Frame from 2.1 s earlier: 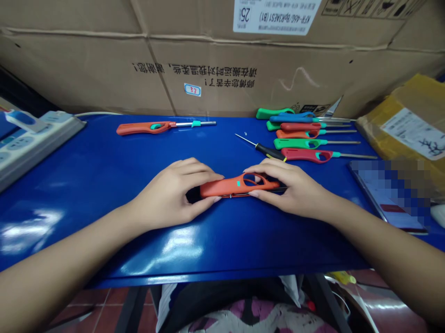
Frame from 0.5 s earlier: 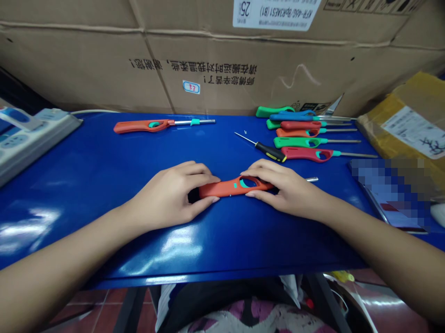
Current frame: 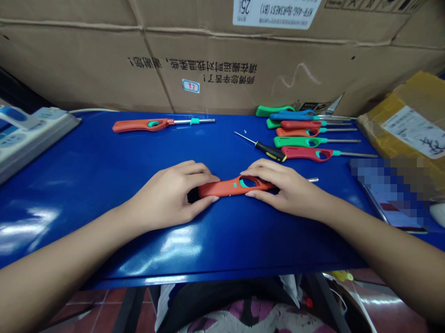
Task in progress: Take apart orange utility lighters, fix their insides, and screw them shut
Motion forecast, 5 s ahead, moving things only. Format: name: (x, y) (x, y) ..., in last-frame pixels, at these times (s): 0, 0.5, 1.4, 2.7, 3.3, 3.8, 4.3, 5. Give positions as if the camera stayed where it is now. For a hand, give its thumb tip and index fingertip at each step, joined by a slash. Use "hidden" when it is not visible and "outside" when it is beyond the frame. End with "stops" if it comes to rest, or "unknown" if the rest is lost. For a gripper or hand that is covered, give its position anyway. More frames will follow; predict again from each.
orange utility lighter: (236, 187) (236, 186) (237, 188) (236, 179) (239, 182) (244, 187) (244, 189) (250, 192)
black and yellow screwdriver: (264, 148) (264, 148) (264, 148) (264, 148) (264, 148) (267, 149) (278, 139) (289, 124)
left hand: (214, 196)/(219, 187) (213, 196)/(218, 188) (222, 197)/(227, 189) (221, 180)/(223, 176) (216, 188)/(227, 168) (222, 197)/(223, 183) (221, 201)/(223, 188) (227, 207)/(229, 187)
right hand: (249, 194)/(240, 180) (248, 194)/(240, 180) (252, 193)/(246, 191) (255, 186)/(259, 192) (267, 174)/(257, 164) (272, 158)/(267, 147) (277, 146)/(273, 134) (303, 124)/(292, 124)

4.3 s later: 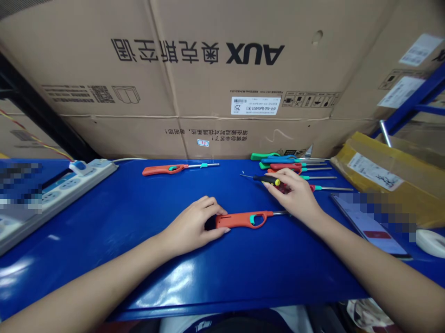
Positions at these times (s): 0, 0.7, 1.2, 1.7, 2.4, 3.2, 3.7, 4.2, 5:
black and yellow screwdriver: (266, 179) (271, 171) (260, 189) (260, 191) (256, 190) (256, 191) (255, 193) (244, 192) (247, 201)
left hand: (228, 229)/(229, 218) (233, 235)/(234, 217) (230, 217)/(231, 207) (228, 218)/(227, 217) (219, 207)/(221, 203) (223, 209)/(223, 209) (221, 210)/(221, 212) (220, 210)/(218, 214) (231, 239)/(236, 223)
right hand: (267, 184)/(264, 176) (281, 170)/(275, 169) (272, 176)/(264, 181) (273, 176)/(265, 182) (268, 180)/(262, 182) (271, 181)/(263, 181) (267, 185)/(260, 183) (249, 188)/(245, 184) (257, 185)/(254, 185)

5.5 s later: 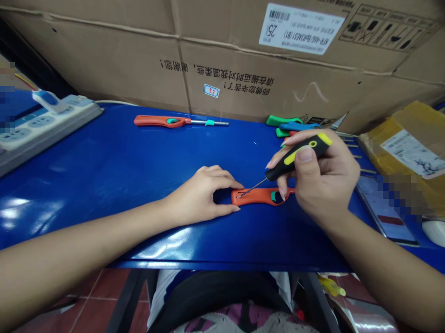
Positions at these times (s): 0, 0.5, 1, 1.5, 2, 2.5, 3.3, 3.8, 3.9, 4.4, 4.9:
black and yellow screwdriver: (282, 166) (279, 168) (281, 168) (276, 170) (273, 170) (279, 169) (277, 169) (279, 173) (277, 176) stops
right hand: (298, 146)/(286, 146) (292, 149)/(284, 145) (297, 153)/(287, 148) (277, 163)/(279, 135) (278, 174)/(283, 133) (267, 175)/(287, 136) (278, 174)/(290, 125) (273, 184)/(283, 151) (279, 183)/(282, 145) (292, 186)/(288, 139) (295, 182)/(288, 135)

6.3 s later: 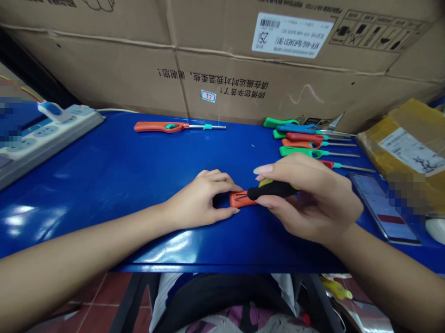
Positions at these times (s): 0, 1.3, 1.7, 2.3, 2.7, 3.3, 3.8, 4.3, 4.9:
orange utility lighter: (252, 201) (258, 200) (260, 200) (252, 201) (261, 198) stops
black and yellow screwdriver: (266, 190) (270, 189) (267, 181) (262, 186) (264, 176) (270, 173) (267, 180) (266, 181) (264, 177)
right hand: (257, 201)/(255, 179) (263, 197)/(261, 182) (270, 191)/(266, 157) (255, 196)/(247, 169) (270, 183)/(256, 152) (257, 181)/(259, 156) (259, 195)/(256, 164) (264, 191)/(264, 159) (280, 179)/(259, 138)

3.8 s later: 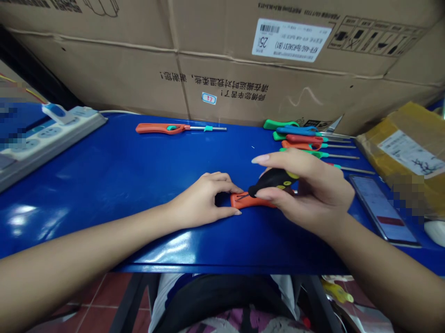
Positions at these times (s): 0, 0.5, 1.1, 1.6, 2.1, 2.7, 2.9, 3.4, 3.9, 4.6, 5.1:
orange utility lighter: (258, 202) (259, 201) (260, 199) (257, 202) (249, 201) (261, 199) (261, 199) (262, 200) (260, 200) (250, 179) (238, 175)
black and yellow screwdriver: (267, 181) (269, 183) (265, 178) (260, 189) (261, 185) (263, 176) (262, 172) (263, 180) (284, 152) (260, 169) (256, 167)
left hand: (242, 211)/(245, 199) (242, 213)/(245, 199) (242, 214)/(244, 196) (242, 212)/(245, 196) (242, 213)/(243, 200) (242, 214)/(244, 197) (243, 214)/(244, 197) (243, 215)/(244, 198) (230, 209)/(236, 195) (228, 182)/(230, 175) (232, 185)/(232, 177)
right hand: (259, 196)/(256, 166) (264, 192)/(263, 161) (280, 180)/(259, 141) (260, 203)/(251, 166) (253, 194)/(250, 167) (265, 184)/(252, 152) (264, 179)/(259, 154) (264, 188)/(256, 155) (303, 138)/(314, 116) (281, 169)/(278, 166) (274, 177)/(267, 176)

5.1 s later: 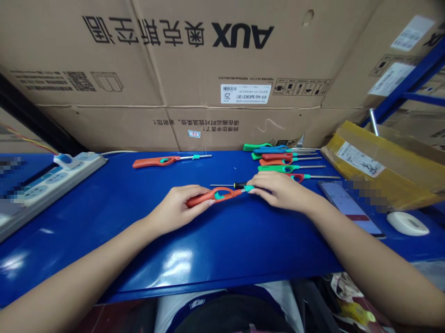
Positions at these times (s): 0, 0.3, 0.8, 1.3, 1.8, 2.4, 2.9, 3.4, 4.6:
orange utility lighter: (217, 195) (220, 200) (218, 203) (220, 166) (276, 152) stops
black and yellow screwdriver: (238, 186) (238, 186) (238, 186) (238, 186) (243, 187) (248, 185) (252, 184) stops
orange utility lighter: (161, 161) (161, 161) (161, 161) (161, 161) (161, 161) (161, 161) (169, 158) (164, 187) (237, 206)
left hand: (214, 204)/(215, 198) (221, 202)/(219, 210) (213, 209)/(218, 202) (217, 174)/(221, 168) (275, 165)/(275, 157) (274, 157)/(271, 150) (179, 166)/(174, 158) (168, 195)/(173, 188) (216, 216)/(220, 205)
right hand: (250, 192)/(246, 192) (242, 199)/(240, 199) (241, 202)/(238, 200) (254, 175)/(252, 172) (246, 189)/(243, 183) (251, 189)/(250, 186) (254, 189)/(250, 184) (252, 188)/(245, 183) (237, 215)/(240, 204)

